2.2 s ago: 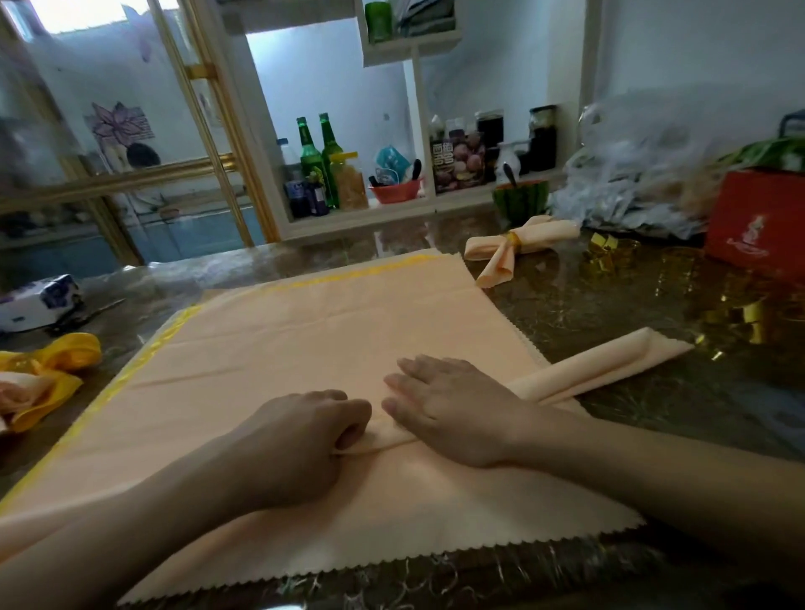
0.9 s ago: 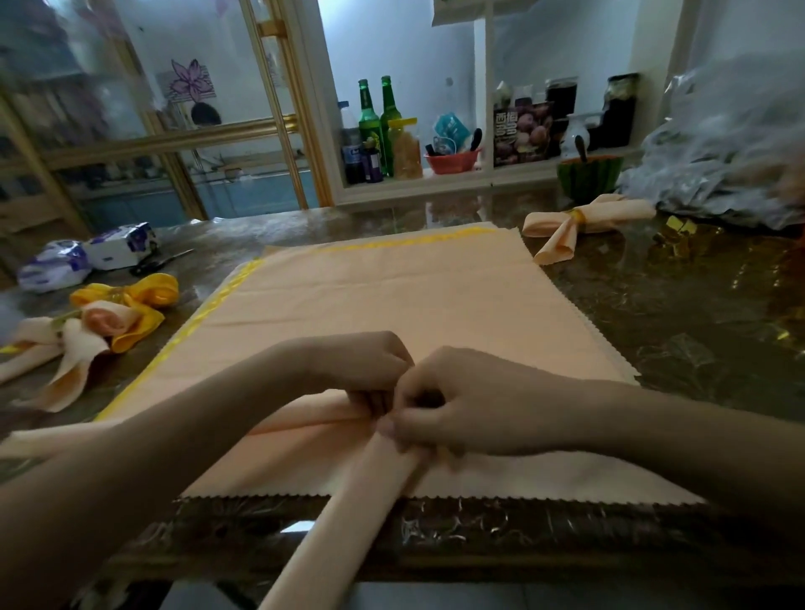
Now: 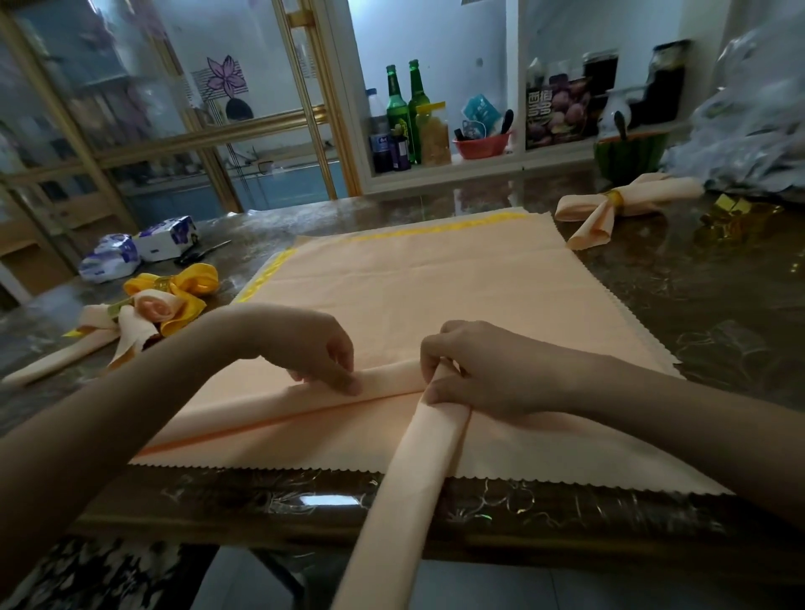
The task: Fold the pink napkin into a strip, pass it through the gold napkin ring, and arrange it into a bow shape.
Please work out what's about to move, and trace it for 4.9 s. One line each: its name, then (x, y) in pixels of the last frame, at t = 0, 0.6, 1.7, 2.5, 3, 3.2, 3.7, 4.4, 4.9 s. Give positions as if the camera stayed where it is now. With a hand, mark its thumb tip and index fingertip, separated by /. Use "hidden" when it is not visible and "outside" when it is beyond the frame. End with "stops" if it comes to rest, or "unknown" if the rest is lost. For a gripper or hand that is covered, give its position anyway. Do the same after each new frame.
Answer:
pink cloth napkin: (396, 381) (395, 330) (431, 368) (445, 363) (466, 365) (480, 369) (478, 310) (467, 314) (455, 303)
gold napkin ring: hidden hidden hidden hidden hidden hidden hidden outside (567, 332)
left hand: (366, 388)/(347, 387) (351, 302)/(354, 312) (420, 315)/(400, 293) (457, 337)/(437, 337) (477, 324)/(495, 323) (471, 365)/(500, 331) (486, 304)/(496, 260) (558, 323)/(563, 294) (549, 335)/(541, 327)
right hand: (418, 386)/(417, 377) (443, 341)/(446, 335) (440, 404)/(456, 389) (447, 370)/(432, 349) (488, 384)/(443, 342) (488, 378)/(470, 326) (738, 262)/(740, 251) outside (534, 317)/(546, 329)

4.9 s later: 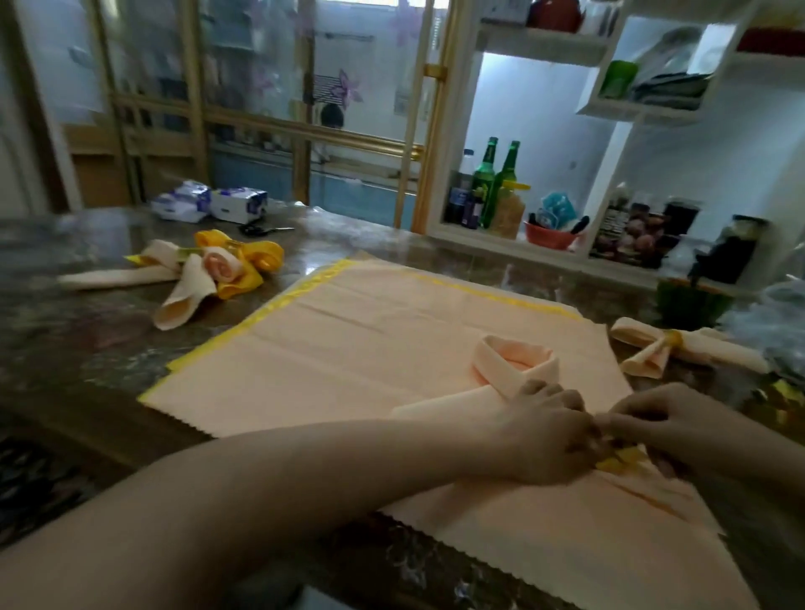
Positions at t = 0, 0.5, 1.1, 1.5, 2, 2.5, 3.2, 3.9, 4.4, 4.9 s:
pink cloth napkin: (509, 381) (496, 381) (510, 382) (530, 382) (554, 398) (532, 398) (532, 397) (540, 411) (548, 397) (549, 377)
gold napkin ring: (620, 458) (599, 431) (591, 431) (569, 414) (567, 395) (552, 406) (565, 405) (561, 408) (514, 377) (532, 359)
left hand: (597, 452)/(586, 439) (581, 415)/(582, 415) (616, 449)/(612, 394) (576, 430)/(595, 373) (550, 416)/(592, 345) (580, 357)/(596, 316) (547, 371)/(539, 364) (543, 398)/(574, 373) (523, 405)/(539, 372) (540, 382)/(534, 296)
right hand: (591, 429)/(597, 445) (590, 426)/(581, 418) (583, 428)/(588, 446) (611, 399)/(608, 406) (617, 391)/(608, 398) (557, 397)/(548, 383) (566, 391)/(560, 413) (560, 409)/(564, 422) (588, 395)/(578, 396) (583, 362)/(564, 370)

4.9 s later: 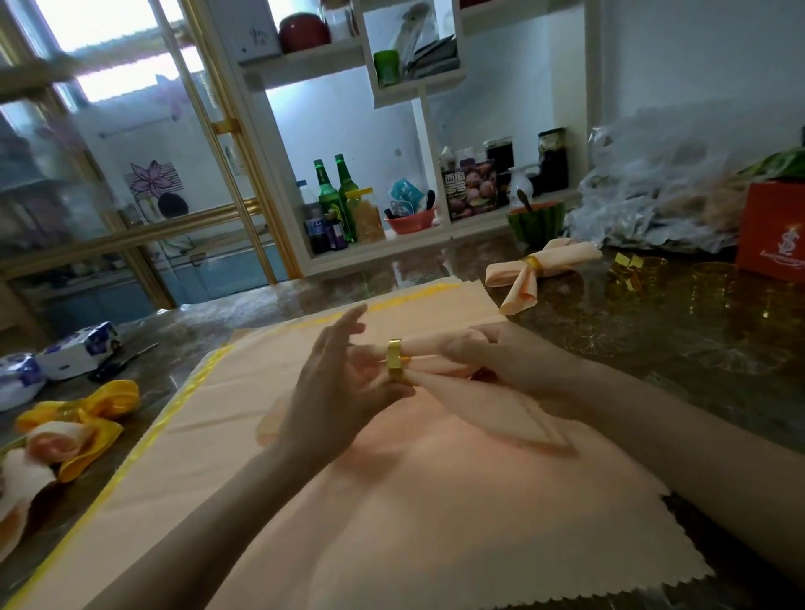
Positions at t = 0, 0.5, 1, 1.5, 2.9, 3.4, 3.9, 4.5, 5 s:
pink cloth napkin: (419, 367) (418, 324) (428, 326) (444, 353) (446, 359) (441, 351) (458, 362) (445, 350) (489, 326)
gold napkin ring: (395, 360) (403, 316) (411, 318) (432, 350) (421, 334) (421, 324) (439, 347) (422, 330) (466, 317)
left hand: (411, 378)/(368, 300) (378, 297)/(389, 323) (354, 281)/(373, 289) (439, 324)/(433, 349) (429, 329)/(427, 321) (427, 335)/(416, 318) (435, 369)/(445, 325) (420, 318)/(428, 324) (461, 299)/(462, 320)
right hand: (437, 339)/(432, 351) (445, 299)/(434, 306) (453, 289)/(449, 295) (457, 301)/(458, 334) (439, 329)/(443, 333) (435, 316)/(433, 327) (446, 327)/(442, 349) (472, 324)/(450, 289) (475, 300)/(493, 279)

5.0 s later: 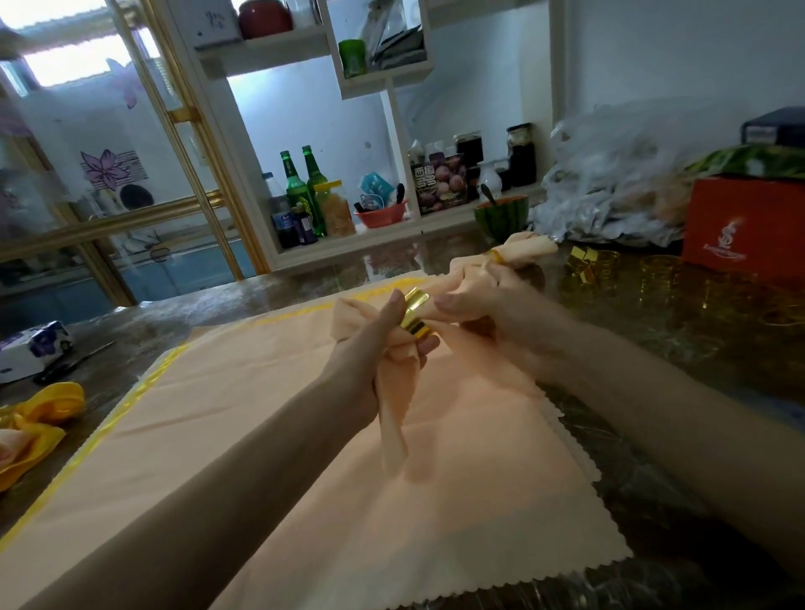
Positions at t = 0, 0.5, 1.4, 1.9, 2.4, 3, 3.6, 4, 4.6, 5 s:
pink cloth napkin: (421, 325) (530, 293) (554, 300) (544, 290) stops
gold napkin ring: (414, 314) (517, 295) hidden hidden (558, 281) stops
pink cloth napkin: (308, 384) (308, 384) (308, 384) (255, 425) (197, 469) (258, 476) (249, 512) (272, 510) (327, 468) (327, 465)
left hand: (413, 297)/(417, 318) (535, 270)/(508, 295) (501, 524)/(492, 413) unknown
right hand: (423, 298)/(448, 276) (528, 266)/(537, 269) (498, 293)/(508, 288) (453, 372)/(429, 368) (420, 428)/(418, 406) (313, 443)/(331, 413) (269, 471)/(306, 446) (323, 464)/(368, 407) (424, 400)/(448, 373) (446, 380)/(460, 379)

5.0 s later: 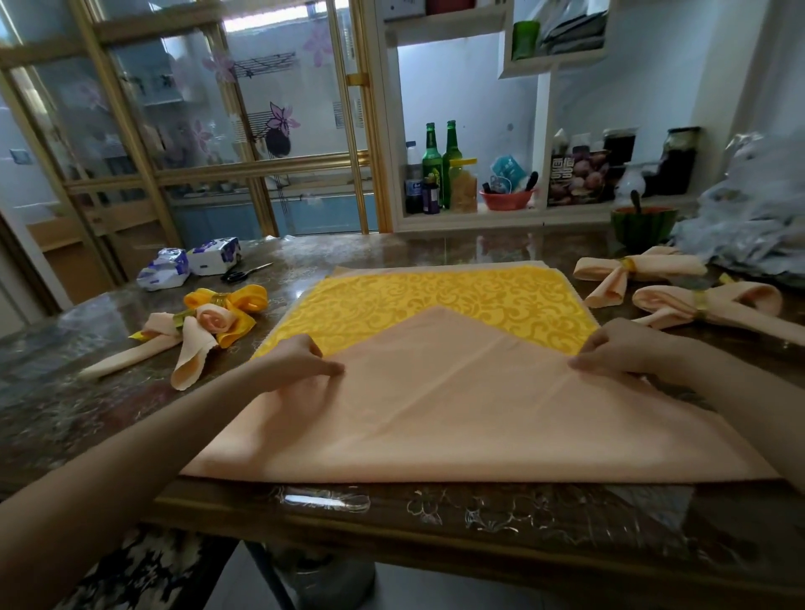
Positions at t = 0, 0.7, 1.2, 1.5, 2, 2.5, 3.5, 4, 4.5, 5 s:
pink cloth napkin: (450, 400) (443, 398) (439, 393) (442, 387) (438, 386) (456, 379) (463, 384) (457, 379) (441, 389) (428, 384)
left hand: (344, 366)/(321, 364) (330, 374)/(322, 371) (315, 385)/(310, 380) (322, 365)/(310, 378) (302, 374)/(307, 373) (461, 398)/(449, 362) (470, 417)/(460, 357) (507, 416)/(499, 373) (220, 435)/(215, 405) (298, 321)/(308, 321)
right hand: (569, 363)/(579, 366) (564, 363)/(577, 364) (568, 361)/(574, 356) (568, 352)/(578, 350) (566, 367)/(576, 357) (501, 372)/(500, 341) (709, 426)/(707, 377) (495, 398)/(479, 377) (482, 412)/(481, 373) (382, 400)/(373, 370)

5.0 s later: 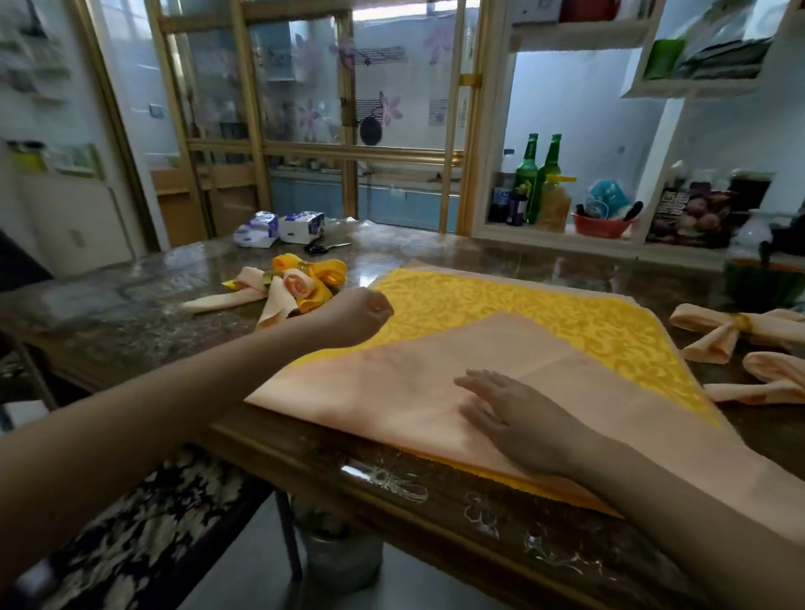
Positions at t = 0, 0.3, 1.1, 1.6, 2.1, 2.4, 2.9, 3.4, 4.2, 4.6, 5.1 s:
pink cloth napkin: (497, 396) (507, 390) (511, 387) (507, 397) (511, 402) (511, 399) (519, 414) (521, 423) (506, 432) stops
left hand: (382, 304)/(388, 307) (353, 338)/(351, 328) (321, 354)/(335, 319) (457, 420)/(440, 376) (465, 322)/(441, 323) (466, 331)/(451, 329) (461, 343)/(451, 336) (468, 334)/(468, 329) (485, 335)/(486, 340) (492, 327)/(499, 326) (506, 342)/(508, 332)
right hand: (450, 400)/(442, 368) (414, 401)/(426, 364) (413, 387)/(424, 356) (501, 436)/(511, 390) (587, 358)/(607, 342) (585, 348)/(617, 361) (606, 385)/(604, 372) (575, 367)/(586, 371) (549, 346)/(542, 352) (544, 347)/(531, 338) (534, 354)/(528, 356)

